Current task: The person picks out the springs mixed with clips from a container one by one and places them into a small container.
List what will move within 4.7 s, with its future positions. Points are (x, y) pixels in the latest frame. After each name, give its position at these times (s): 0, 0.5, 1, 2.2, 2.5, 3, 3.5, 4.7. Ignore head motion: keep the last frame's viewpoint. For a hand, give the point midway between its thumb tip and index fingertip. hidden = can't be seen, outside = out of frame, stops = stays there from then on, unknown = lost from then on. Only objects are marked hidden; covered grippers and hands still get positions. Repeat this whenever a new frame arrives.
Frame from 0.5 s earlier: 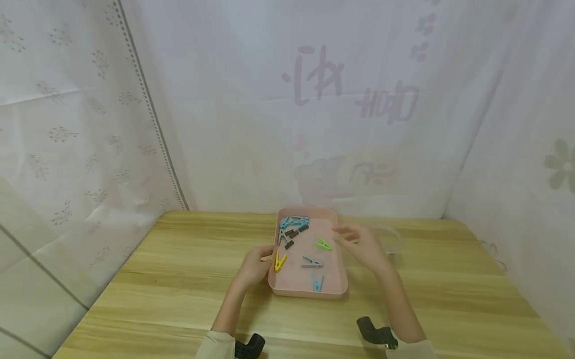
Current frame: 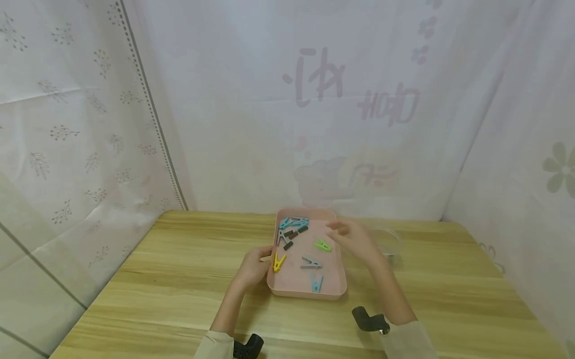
right hand: (338, 229) (329, 226) (322, 226) (318, 228) (317, 229) (315, 231) stops

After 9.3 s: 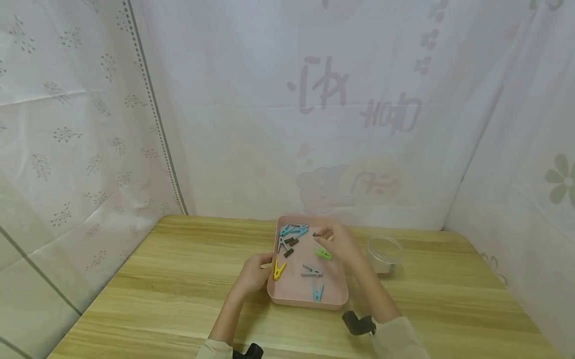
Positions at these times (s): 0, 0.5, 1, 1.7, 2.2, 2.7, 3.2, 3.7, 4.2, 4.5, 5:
small black spring: (316, 234) (321, 238) (324, 242) (328, 245) (330, 245) (335, 244) (339, 242) (343, 241) (350, 241) (354, 241) (360, 240)
right hand: (328, 237) (332, 243) (334, 247) (338, 249) (343, 249) (347, 248) (351, 247) (354, 245) (361, 245) (365, 244) (372, 244)

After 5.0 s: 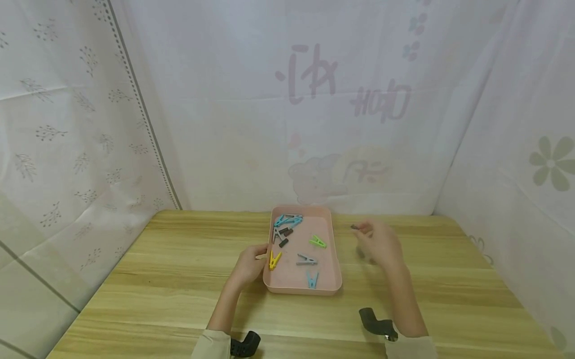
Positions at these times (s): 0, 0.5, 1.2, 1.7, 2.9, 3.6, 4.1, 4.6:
small black spring: (354, 226) (362, 226) (370, 227) (376, 227) (381, 231) hidden hidden hidden
right hand: (365, 230) (373, 230) (383, 230) (388, 230) (393, 236) (392, 235) (392, 233) (385, 231)

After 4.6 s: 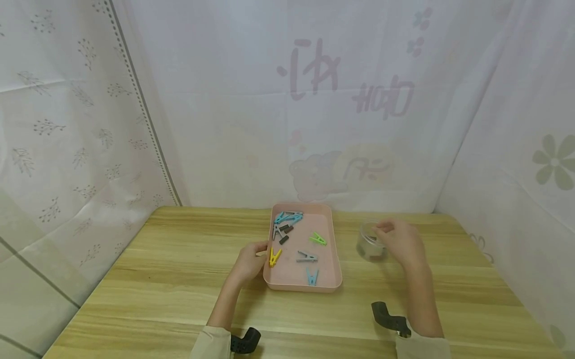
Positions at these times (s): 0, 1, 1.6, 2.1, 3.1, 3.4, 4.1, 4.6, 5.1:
right hand: (386, 229) (369, 227) (359, 227) (350, 230) (332, 226) (326, 225) (313, 227) (305, 229) (301, 231)

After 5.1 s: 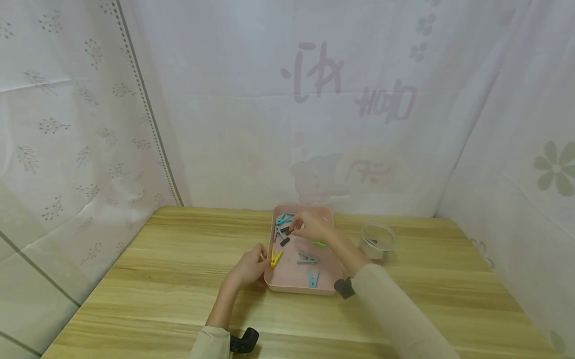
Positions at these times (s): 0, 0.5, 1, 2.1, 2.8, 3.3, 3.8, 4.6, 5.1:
small black spring: (285, 241) (285, 241) (285, 241) (285, 242) (286, 236) (288, 229) (291, 224) (294, 221) (299, 218)
right hand: (302, 233) (301, 235) (298, 237) (297, 246) (297, 241) (297, 235) (299, 231) (301, 227) (308, 222)

